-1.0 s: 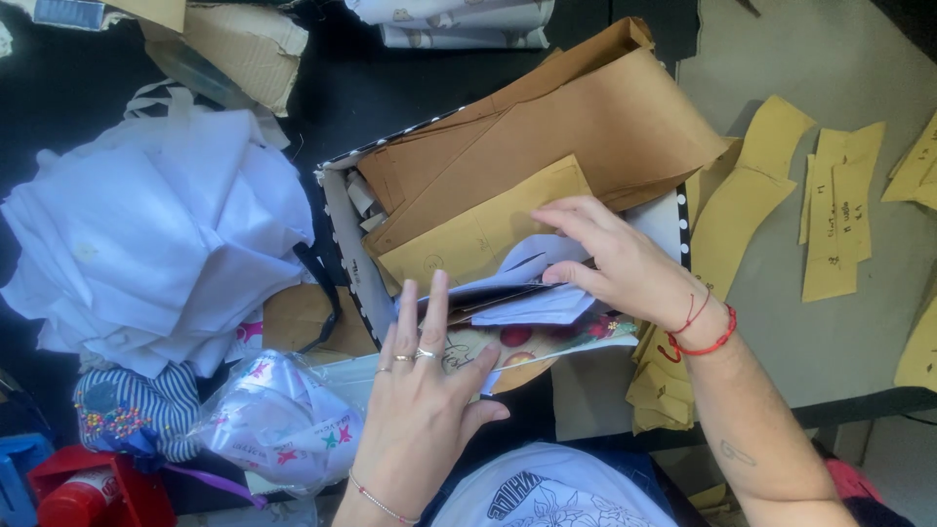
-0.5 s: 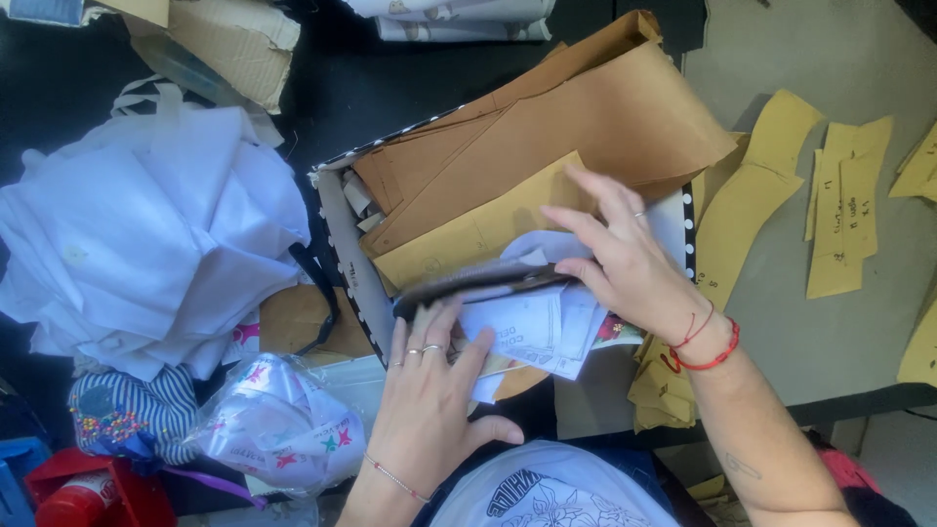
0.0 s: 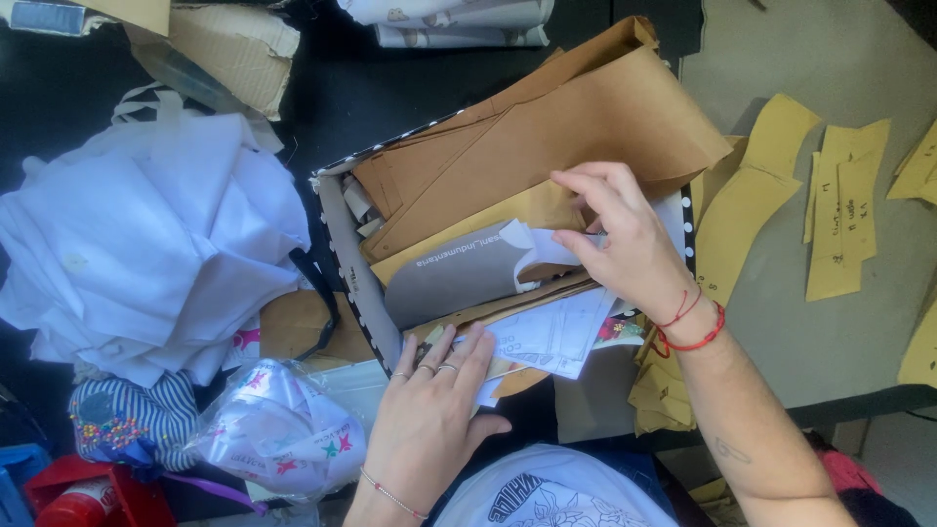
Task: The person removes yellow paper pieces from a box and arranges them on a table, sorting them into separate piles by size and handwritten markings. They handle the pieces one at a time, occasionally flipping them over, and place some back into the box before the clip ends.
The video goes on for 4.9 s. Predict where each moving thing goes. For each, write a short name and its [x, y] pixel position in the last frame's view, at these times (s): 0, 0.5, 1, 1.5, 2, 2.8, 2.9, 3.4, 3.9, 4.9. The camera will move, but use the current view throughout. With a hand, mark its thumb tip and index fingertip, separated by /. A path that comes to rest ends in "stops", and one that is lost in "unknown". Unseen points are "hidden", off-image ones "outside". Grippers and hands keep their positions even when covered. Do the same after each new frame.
polka-dot cardboard box: [502, 256] [502, 256] [502, 256] [502, 256] [502, 256] [502, 256] [502, 256] [502, 256] [502, 256] [550, 295]
stack of brown paper patterns: [432, 161] [432, 161] [432, 161] [432, 161] [432, 161] [615, 294] [596, 296] [563, 316] [507, 334] [507, 334]
large folded brown paper: [586, 129] [586, 129] [586, 129] [586, 129] [573, 313] hidden hidden hidden [607, 201] [607, 201]
bunch of assorted small paper patterns: [505, 293] [506, 293] [507, 309] [522, 318] [483, 336] hidden hidden hidden [489, 278] [489, 278]
stack of long yellow paper pieces: [720, 263] [720, 263] [720, 263] [720, 263] [720, 263] [720, 263] [720, 263] [720, 263] [720, 263] [837, 320]
left hand: [511, 426]/[494, 336] [521, 417]/[498, 347] [519, 416]/[505, 365] [455, 266]/[415, 195] [470, 401]/[513, 351] [440, 376]/[479, 378] [429, 353]/[464, 345] [474, 309]/[475, 263] [349, 341]/[338, 288] [447, 423]/[396, 353]
right hand: [556, 237]/[552, 178] [574, 236]/[558, 234] [587, 282]/[576, 292] [569, 309]/[589, 317] [648, 227]/[652, 186] [667, 272]/[786, 140] [673, 301]/[675, 256] [683, 353]/[695, 326] [915, 252]/outside [787, 357]/[816, 330]

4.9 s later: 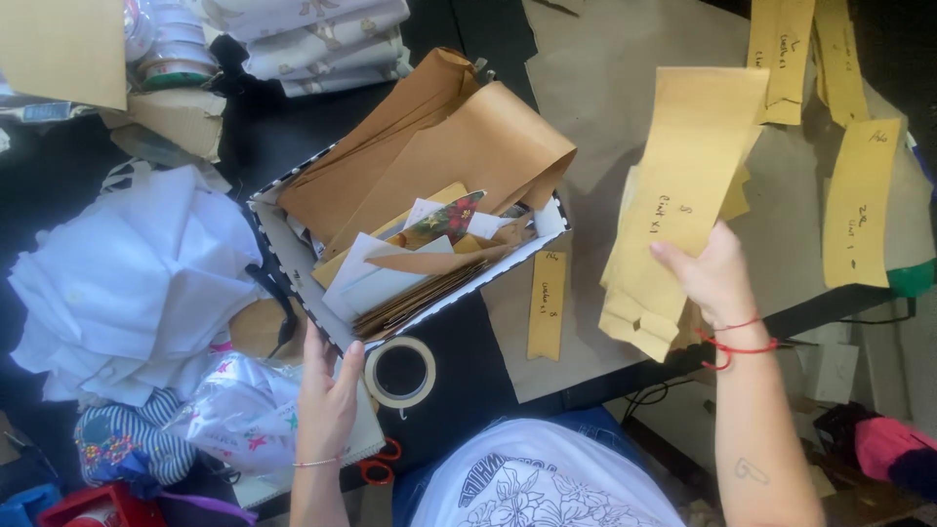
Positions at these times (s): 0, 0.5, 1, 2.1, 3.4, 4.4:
large folded brown paper: [461, 161] [461, 161] [461, 161] [461, 161] [461, 161] [500, 125]
stack of long yellow paper pieces: [681, 212] [565, 275] hidden [381, 255] [381, 255] [496, 214]
plastic bag of star-printed ribbon: [246, 414] [246, 414] [246, 414] [330, 274] [300, 266] [348, 252]
white spiral notebook with logo: [286, 446] [286, 446] [286, 446] [286, 446] [207, 497] [422, 192]
translucent plastic case: hidden hidden [289, 418] [289, 418] [282, 435] [448, 220]
coiled black cable: hidden hidden [172, 486] [172, 486] outside [387, 225]
left hand: [356, 341]/[315, 303] [350, 380]/[301, 349] [322, 455]/[305, 453] [325, 434]/[282, 387] outside [313, 335]/[288, 293]
right hand: [648, 250]/[668, 225] [544, 290]/[563, 282] unknown

